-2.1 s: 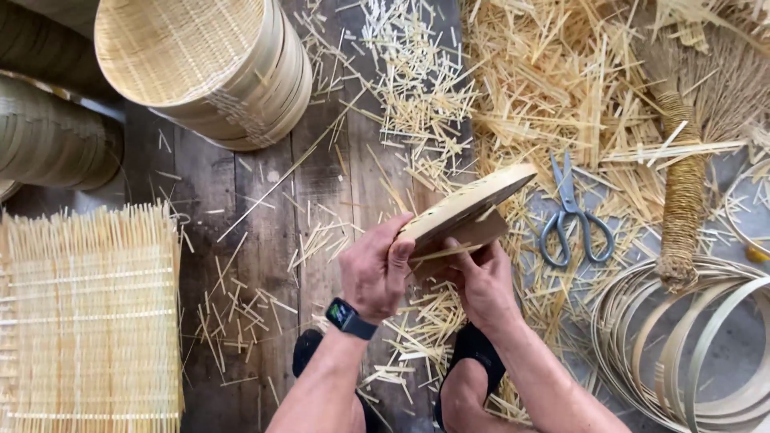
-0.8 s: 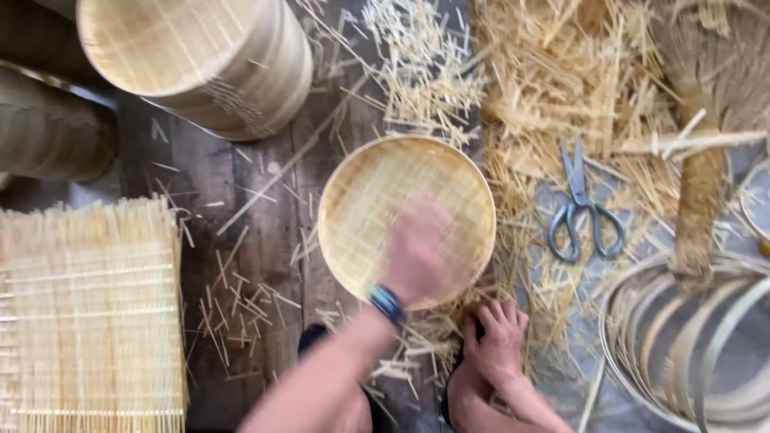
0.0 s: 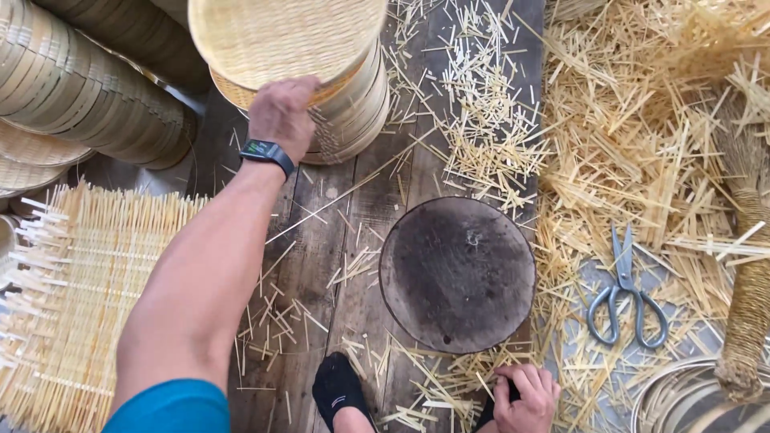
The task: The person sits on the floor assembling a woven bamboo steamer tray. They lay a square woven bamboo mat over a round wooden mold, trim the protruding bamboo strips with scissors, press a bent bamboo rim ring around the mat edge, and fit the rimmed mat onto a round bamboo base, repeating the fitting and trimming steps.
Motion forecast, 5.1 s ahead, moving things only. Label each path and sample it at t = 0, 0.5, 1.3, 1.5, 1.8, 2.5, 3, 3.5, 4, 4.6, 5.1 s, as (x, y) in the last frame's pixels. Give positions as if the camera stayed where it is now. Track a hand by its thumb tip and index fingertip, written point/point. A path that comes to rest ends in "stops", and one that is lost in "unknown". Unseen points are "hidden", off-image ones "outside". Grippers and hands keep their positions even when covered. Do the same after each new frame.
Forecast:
round woven bamboo tray: (289, 30) (274, 38) (289, 63) stops
woven bamboo mat: (96, 295) (96, 295) (137, 318) (15, 319) (447, 212) (465, 277) stops
bamboo rim ring: outside outside outside outside outside outside outside outside outside (513, 402) (476, 338)
left hand: (302, 96)/(326, 90) (288, 116)/(307, 92) (213, 306)/(176, 280) (266, 305)/(251, 262) (417, 343)/(436, 309) (417, 292)/(389, 255) (422, 293)/(409, 258) (453, 355)/(484, 302) (475, 266)/(500, 264) (400, 241)/(401, 277) (366, 242)/(387, 258)
right hand: (501, 379)/(498, 372) (500, 378)/(497, 370) (501, 372)/(497, 367) (504, 364)/(503, 356) (560, 319)/(557, 304) (545, 297)/(547, 290) (575, 307)/(585, 299) outside outside (699, 264)/(669, 285) (647, 303)/(607, 298)

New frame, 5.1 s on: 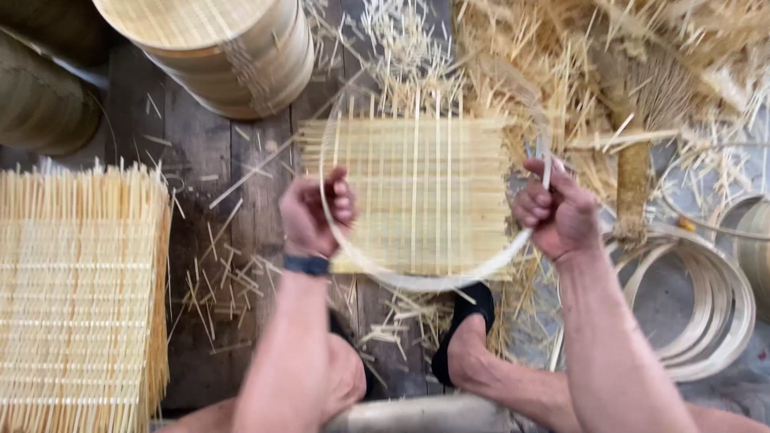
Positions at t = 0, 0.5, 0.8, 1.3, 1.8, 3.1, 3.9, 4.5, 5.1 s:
bamboo rim ring: (436, 171) (405, 176) (402, 187) (404, 198) (409, 193) (408, 195) (407, 200) (404, 205) (398, 191)
left hand: (314, 163)/(337, 172) (310, 150)/(321, 168) (326, 183)/(324, 179) (332, 199)/(329, 188) (334, 198)/(331, 189) (394, 130)/(401, 131) (404, 128)/(390, 143) (360, 133)/(348, 161) (324, 186)/(321, 190)
right hand: (551, 163)/(524, 167) (499, 182)/(493, 177) (476, 193)/(481, 190) (474, 203)/(477, 198) (478, 197)/(483, 192) (410, 202)/(401, 184) (449, 140)/(447, 169) (467, 151)/(465, 165) (495, 222)/(496, 222)

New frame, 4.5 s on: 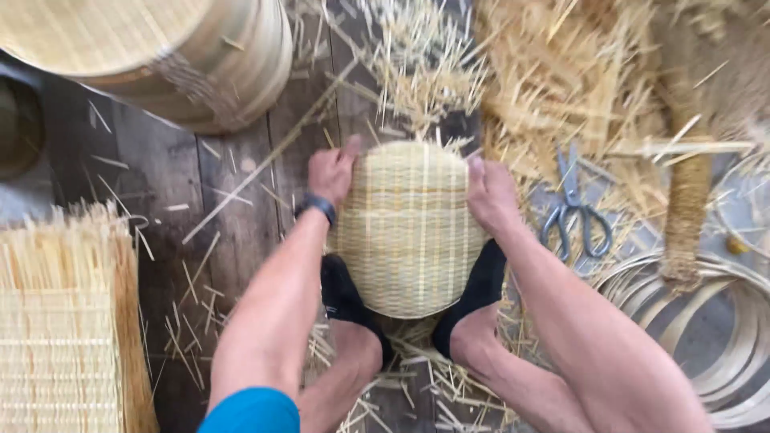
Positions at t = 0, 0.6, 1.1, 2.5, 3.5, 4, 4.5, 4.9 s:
woven bamboo mat: (409, 229) (403, 210) (432, 215) (473, 281) (447, 322) (415, 339) (325, 239) (336, 224)
bamboo rim ring: (409, 229) (402, 206) (430, 214) (409, 239) (409, 242) stops
grey metal scissors: (573, 207) (573, 207) (573, 207) (560, 279) (498, 215) (484, 207) (472, 196) (481, 206)
left hand: (355, 139)/(344, 169) (315, 206)/(312, 207) (313, 197)/(332, 190) (442, 254)/(375, 203) (431, 276)/(388, 204) (414, 291)/(409, 204) (451, 263)/(390, 209) (436, 292)/(420, 214)
right hand: (485, 160)/(482, 174) (516, 252)/(517, 246) (506, 226)/(508, 233) (536, 293)/(554, 294) (511, 221)/(530, 224) (494, 222)/(519, 208) (486, 217)/(507, 191) (492, 217)/(517, 204)

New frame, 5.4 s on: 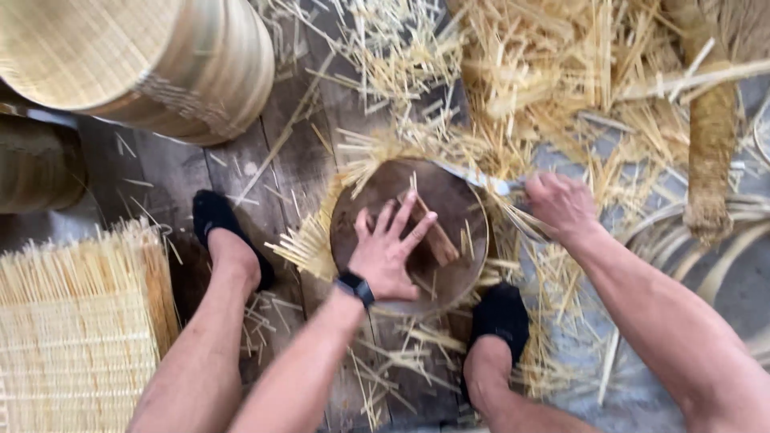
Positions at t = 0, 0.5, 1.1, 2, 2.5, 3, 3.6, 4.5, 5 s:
round dark wooden mold: (409, 236) (411, 238) (410, 235) (408, 235) (411, 239) (412, 246) (412, 244) (411, 252) (411, 252)
woven bamboo mat: (319, 235) (316, 216) (341, 165) (423, 143) hidden hidden hidden hidden hidden
bamboo rim ring: (409, 236) (411, 238) (410, 235) (407, 235) (411, 238) (412, 246) (412, 244) (411, 249) (410, 254)
grey metal scissors: (499, 186) (489, 181) (506, 183) (507, 189) (492, 190) (474, 182) (503, 190) (575, 163) (575, 163)
left hand: (421, 283)/(421, 207) (455, 262)/(407, 198) (433, 287)/(430, 208) (450, 272)/(430, 242) (439, 272)/(424, 266) (414, 283)/(397, 281) (410, 280)/(396, 280) (416, 177)/(410, 165) (441, 180)/(425, 177)
right hand: (521, 195)/(537, 192) (516, 206)/(525, 173) (524, 195)/(535, 182) (520, 194)/(537, 187) (512, 194)/(534, 181) (487, 198)/(515, 171) (522, 200)/(537, 201) (513, 214)/(546, 183) (478, 230)/(483, 228)

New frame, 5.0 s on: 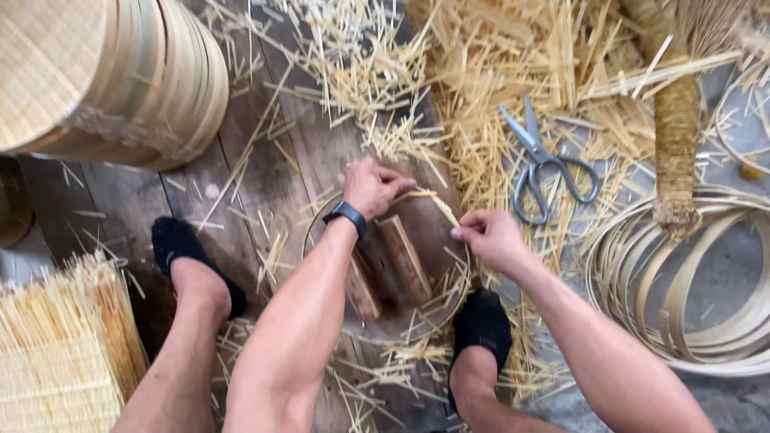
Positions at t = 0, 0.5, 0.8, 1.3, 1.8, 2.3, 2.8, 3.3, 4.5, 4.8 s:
round dark wooden mold: (389, 262) (389, 265) (388, 257) (397, 246) (396, 223) (368, 226) (432, 228) (446, 242) (391, 219) (391, 219)
woven bamboo mat: hidden hidden hidden hidden hidden (316, 205) (429, 178) (320, 180) (372, 151) (77, 31)
bamboo rim ring: (389, 262) (391, 263) (393, 252) (403, 239) (399, 215) (362, 198) (428, 172) (320, 180) (372, 152) (76, 32)
left hand: (416, 185)/(399, 182) (326, 223)/(320, 223) (321, 235)/(313, 235) (336, 285)/(337, 289) (385, 292)/(389, 288) (340, 297)/(304, 253) (361, 242)/(358, 200) (181, 169)/(209, 209) (304, 244)/(309, 235) (86, 128)/(116, 110)
right hand: (455, 234)/(461, 231) (460, 256)/(474, 262) (461, 255)/(476, 259) (471, 253)/(479, 253) (471, 246)/(473, 248) (406, 259)/(424, 219) (428, 245)/(431, 214) (472, 284)/(468, 264) (464, 307)/(453, 301) (466, 307)/(454, 303)

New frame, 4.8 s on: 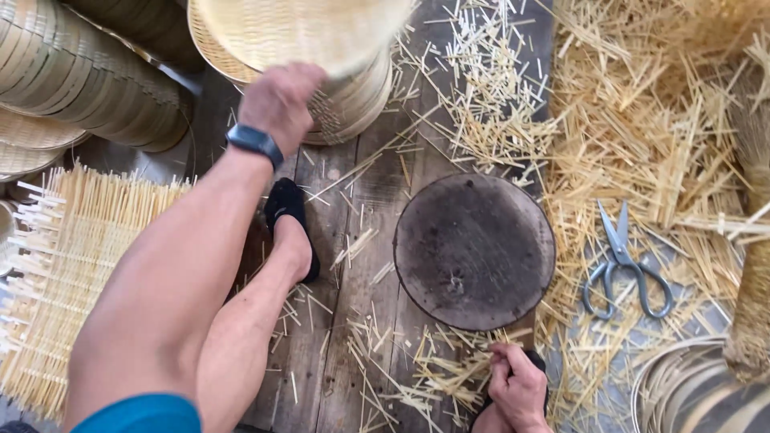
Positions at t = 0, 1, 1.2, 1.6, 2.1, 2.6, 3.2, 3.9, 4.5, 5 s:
woven bamboo mat: (301, 24) (264, 35) (264, 35) (264, 35) (264, 35) (264, 35) hidden hidden hidden hidden
bamboo rim ring: (301, 24) (263, 36) (263, 36) (263, 36) (263, 36) (263, 36) hidden hidden hidden hidden
woven bamboo mat: (78, 271) (78, 271) (99, 305) (62, 321) (94, 306) outside (485, 265) (494, 254) (517, 247) (517, 247)
left hand: (296, 85)/(321, 81) (227, 249)/(172, 218) (199, 299)/(142, 274) (63, 307)/(66, 307) (185, 331)/(150, 306) (171, 339)/(167, 291) (449, 349)/(476, 332) (438, 279)/(425, 230) (456, 327)/(486, 269) (471, 321)/(490, 258)
right hand: (504, 356)/(494, 346) (502, 352)/(492, 340) (498, 352)/(490, 342) (499, 355)/(489, 343) (498, 352)/(487, 341) (501, 348)/(488, 336) (567, 294)/(565, 284) (570, 280)/(574, 280) outside outside

